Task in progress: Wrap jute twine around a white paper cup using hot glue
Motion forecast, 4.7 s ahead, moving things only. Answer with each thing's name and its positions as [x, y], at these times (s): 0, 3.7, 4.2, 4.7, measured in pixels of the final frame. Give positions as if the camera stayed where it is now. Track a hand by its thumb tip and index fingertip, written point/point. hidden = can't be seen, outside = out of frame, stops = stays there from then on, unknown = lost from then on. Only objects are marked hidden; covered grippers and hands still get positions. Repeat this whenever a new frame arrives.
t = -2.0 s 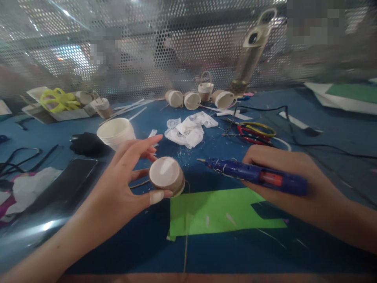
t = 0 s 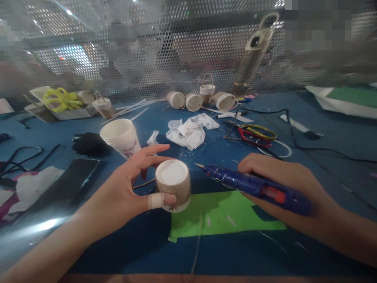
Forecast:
left hand: [177, 195]/[169, 152] [182, 176]/[169, 151] [178, 177]/[169, 152] [182, 177]/[169, 152]

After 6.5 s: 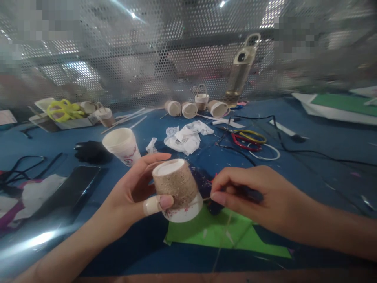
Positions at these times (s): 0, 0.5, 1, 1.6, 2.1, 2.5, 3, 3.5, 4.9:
twine-wrapped paper cup: [178, 189] [183, 197] [185, 197] [181, 201] [175, 202] [170, 193] [165, 185] stops
blue hot glue gun: [211, 189] [211, 189] [211, 189] [211, 189] [211, 189] [230, 175] [271, 206] [271, 210] [274, 215]
jute twine strand: [209, 199] [227, 226] [224, 229] [230, 240] [212, 224] [202, 228] [195, 233] stops
left hand: [180, 196]/[169, 160] [181, 202]/[176, 166] [185, 203]/[181, 171] [183, 196]/[179, 171] [170, 191]/[172, 161] [166, 181]/[168, 158] [155, 173]/[167, 155] stops
right hand: [207, 194]/[214, 204] [207, 192]/[217, 202] [209, 190]/[215, 199] [205, 199]/[214, 210] [237, 191]/[213, 182] [230, 176]/[230, 174] [236, 196]/[256, 201] [243, 195]/[263, 204] [246, 203]/[261, 203]

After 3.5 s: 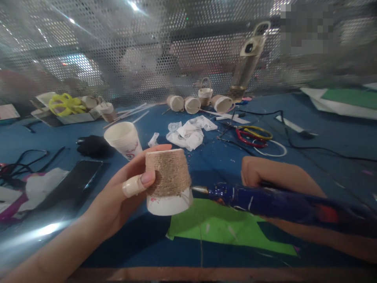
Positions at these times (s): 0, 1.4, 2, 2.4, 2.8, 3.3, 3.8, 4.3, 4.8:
twine-wrapped paper cup: [168, 182] [170, 180] [169, 181] [161, 173] [171, 179] [180, 186] [185, 183] [182, 182] [188, 190]
blue hot glue gun: [283, 206] [285, 211] [286, 208] [234, 188] [222, 185] stops
jute twine strand: [201, 230] [198, 230] [193, 228] [188, 220] [199, 221] [219, 208] [218, 194] [223, 196] [223, 194]
left hand: [158, 167]/[170, 150] [159, 168]/[168, 148] [159, 166]/[165, 144] [144, 156]/[157, 139] [155, 169]/[163, 147] [173, 192]/[174, 155] [176, 188]/[180, 157] [171, 185]/[174, 153] [171, 192]/[180, 159]
right hand: [249, 191]/[270, 200] [251, 200]/[268, 200] [237, 201]/[254, 193] [231, 189]/[223, 180] [239, 196]/[218, 198] [219, 225]/[215, 210] [222, 187]/[217, 196] [233, 193]/[227, 197] [219, 189]/[231, 197]

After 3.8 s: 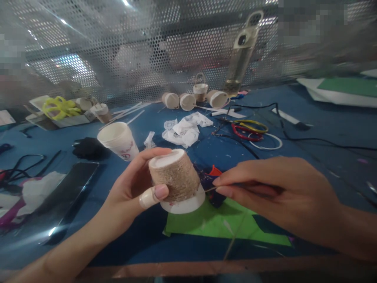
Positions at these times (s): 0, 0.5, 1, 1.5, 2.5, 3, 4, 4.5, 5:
twine-wrapped paper cup: [176, 181] [173, 179] [179, 187] [184, 193] [174, 194] [172, 192] [175, 191] [171, 190] [169, 191]
jute twine strand: [210, 189] [214, 191] [214, 189] [214, 193] [205, 203] [205, 203] [210, 200] [205, 202] [206, 225]
left hand: [167, 186]/[170, 155] [162, 183]/[165, 152] [162, 190]/[171, 157] [164, 200]/[175, 161] [161, 203]/[174, 158] [155, 187]/[169, 150] [163, 192]/[170, 154] [153, 185]/[165, 153] [152, 183]/[166, 152]
right hand: [213, 183]/[210, 191] [223, 188]/[219, 192] [208, 185]/[223, 192] [200, 189]/[220, 193] [209, 200]/[207, 210] [212, 197]/[216, 213] [227, 197]/[224, 204] [217, 200]/[217, 208] [227, 178]/[208, 177]

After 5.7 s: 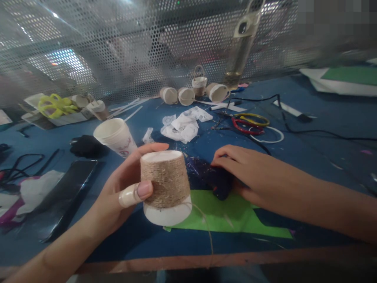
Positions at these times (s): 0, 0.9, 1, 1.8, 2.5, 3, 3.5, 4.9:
twine-wrapped paper cup: [166, 188] [167, 192] [167, 192] [164, 187] [162, 179] stops
blue hot glue gun: [214, 176] [227, 168] [228, 168] [229, 171] [257, 175] [264, 180] [266, 187] [256, 204]
jute twine strand: [206, 220] [204, 223] [204, 222] [199, 217] [198, 215] [198, 215] [200, 216] [199, 219]
left hand: [145, 180]/[163, 149] [154, 191]/[167, 153] [155, 191]/[168, 153] [154, 183]/[163, 152] [155, 173]/[160, 146] [153, 175]/[158, 147] [151, 175]/[159, 147] [156, 177]/[162, 149]
right hand: [233, 176]/[214, 173] [233, 169]/[220, 168] [233, 170]/[220, 168] [236, 175]/[221, 171] [233, 170]/[239, 173] [236, 174]/[246, 175] [242, 177]/[253, 181] [246, 174]/[259, 192]

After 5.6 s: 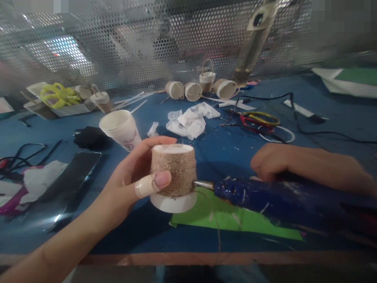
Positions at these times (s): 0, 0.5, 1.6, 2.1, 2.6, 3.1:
blue hot glue gun: [289, 204] [283, 202] [270, 197] [269, 197] [268, 198] [265, 200]
jute twine strand: [216, 218] [211, 216] [207, 217] [207, 217] [207, 219] [206, 222]
left hand: [168, 170]/[174, 144] [170, 175]/[176, 146] [188, 171]/[177, 147] [190, 172]/[177, 147] stops
right hand: [251, 193]/[270, 192] [263, 168]/[268, 187] [278, 177]/[259, 184] [267, 175]/[255, 183] [269, 168]/[254, 185] [267, 175]/[250, 183]

